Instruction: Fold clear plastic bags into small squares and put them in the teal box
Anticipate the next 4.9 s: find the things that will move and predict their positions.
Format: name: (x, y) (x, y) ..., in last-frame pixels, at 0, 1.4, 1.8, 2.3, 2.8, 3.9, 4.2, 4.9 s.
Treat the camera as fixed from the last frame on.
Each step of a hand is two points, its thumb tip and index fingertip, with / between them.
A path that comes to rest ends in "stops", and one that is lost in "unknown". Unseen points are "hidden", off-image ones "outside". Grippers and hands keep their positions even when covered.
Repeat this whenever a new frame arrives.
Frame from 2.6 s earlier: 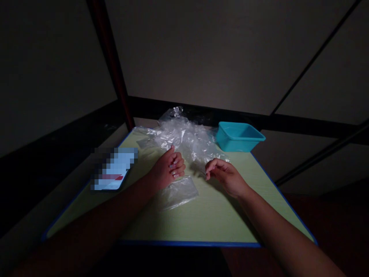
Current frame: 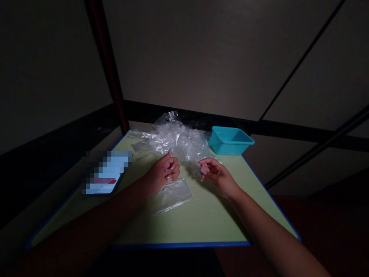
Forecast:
folded clear plastic bag: (170, 196) (170, 196) (170, 196) (170, 196) (170, 195) (174, 200) (173, 198) (177, 194)
left hand: (172, 149)/(171, 169) (147, 147)/(163, 160) (152, 147)/(164, 162) (151, 147)/(165, 162) (155, 147)/(164, 161) (157, 146)/(166, 161) (157, 146)/(166, 162) (181, 163)/(179, 172)
right hand: (202, 171)/(199, 164) (180, 225)/(169, 192) (181, 234)/(167, 198) (179, 228)/(167, 197) (183, 197)/(179, 181) (185, 195)/(186, 183) (184, 202)/(190, 187) (189, 192)/(187, 183)

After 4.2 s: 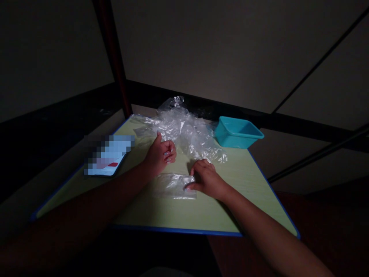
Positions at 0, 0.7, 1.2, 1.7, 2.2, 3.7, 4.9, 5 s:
folded clear plastic bag: (175, 186) (178, 182) (183, 178) (186, 174) stops
left hand: (160, 132)/(169, 149) (184, 151)/(182, 160) (185, 154)/(184, 161) (186, 159)/(183, 160) (185, 159)/(186, 157) (188, 167)/(192, 162) (188, 166)/(186, 169) (188, 166)/(184, 169)
right hand: (185, 191)/(192, 176) (191, 181)/(189, 172) (196, 173)/(200, 174) (199, 169)/(201, 171) (199, 167)/(202, 170) (198, 168)/(202, 170) (196, 169)/(194, 170) (197, 168)/(195, 170)

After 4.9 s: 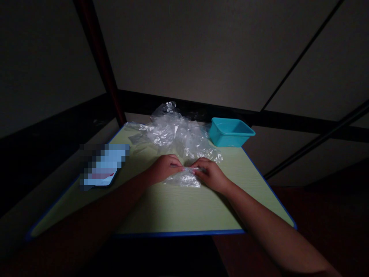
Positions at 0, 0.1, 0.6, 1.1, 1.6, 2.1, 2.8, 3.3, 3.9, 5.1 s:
folded clear plastic bag: (184, 178) (184, 177) (184, 174) (186, 175) (186, 176) (186, 176) (190, 171) (189, 172) (191, 165) (189, 174)
left hand: (184, 169)/(183, 172) (184, 169)/(181, 172) (178, 158)/(171, 166) (184, 164)/(186, 158) (184, 168)/(183, 170) (180, 163)/(176, 167) (186, 174)/(193, 160) (180, 174)/(188, 163) (185, 170)/(192, 162) (188, 192)/(187, 176)
right hand: (193, 170)/(190, 172) (193, 170)/(192, 173) (194, 167)/(196, 172) (193, 169)/(195, 173) (192, 170)/(193, 173) (194, 169)/(194, 169) (205, 172)/(202, 175) (212, 193)/(202, 192) (204, 172)/(196, 166) (194, 171)/(192, 164)

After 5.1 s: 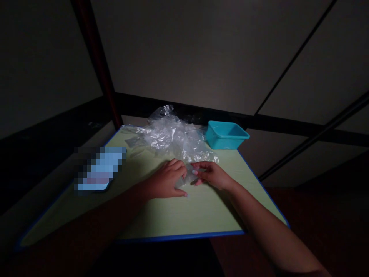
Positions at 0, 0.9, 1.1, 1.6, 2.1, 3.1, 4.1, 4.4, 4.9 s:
left hand: (185, 194)/(184, 178) (183, 180)/(178, 182) (185, 179)/(179, 181) (187, 194)/(187, 181) (184, 195)/(184, 179) (182, 181)/(177, 183) (183, 180)/(179, 182) (185, 186)/(185, 176) (194, 194)/(192, 168)
right hand: (192, 173)/(189, 166) (196, 180)/(195, 172) (197, 180)/(196, 174) (197, 179)/(194, 176) (195, 180)/(195, 176) (194, 178)/(199, 178) (194, 177)/(199, 176) (195, 184)/(199, 180) (193, 178)/(199, 182)

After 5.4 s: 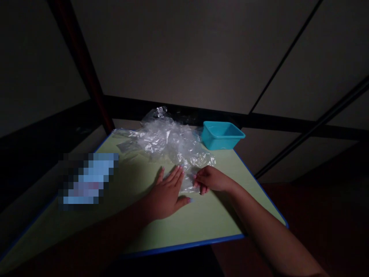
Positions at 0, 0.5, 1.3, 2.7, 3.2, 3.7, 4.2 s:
folded clear plastic bag: (186, 184) (187, 178) (178, 177) (185, 187) (188, 185) (190, 186) (185, 180)
left hand: (191, 200)/(186, 175) (191, 201)/(185, 175) (191, 201)/(185, 181) (183, 194)/(178, 188) (181, 191)/(179, 193) (182, 192)/(180, 193) (188, 184)/(174, 189)
right hand: (190, 179)/(195, 189) (191, 168)/(194, 181) (186, 173)/(181, 170) (189, 190)/(188, 188) (194, 196)/(189, 185) (193, 189)/(192, 187) (188, 185)/(186, 183)

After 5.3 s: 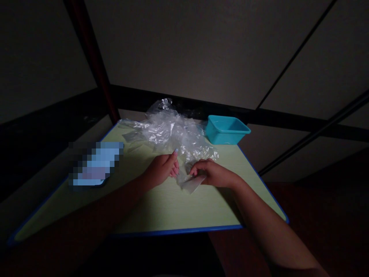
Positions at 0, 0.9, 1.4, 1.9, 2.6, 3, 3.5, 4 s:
folded clear plastic bag: (191, 182) (188, 172) (186, 173) (185, 173) (184, 174) stops
left hand: (179, 151)/(178, 168) (186, 172)/(179, 178) (181, 169)/(178, 175) (179, 166)/(176, 172) (178, 168)/(174, 172) (177, 168)/(171, 173) (175, 170)/(175, 170) (180, 166)/(184, 167)
right hand: (196, 182)/(192, 178) (192, 175)/(190, 171) (194, 177)/(188, 166) (194, 172)/(187, 153) (193, 170)/(186, 157) (193, 169)/(187, 154) (184, 197)/(177, 173) (185, 205)/(173, 183)

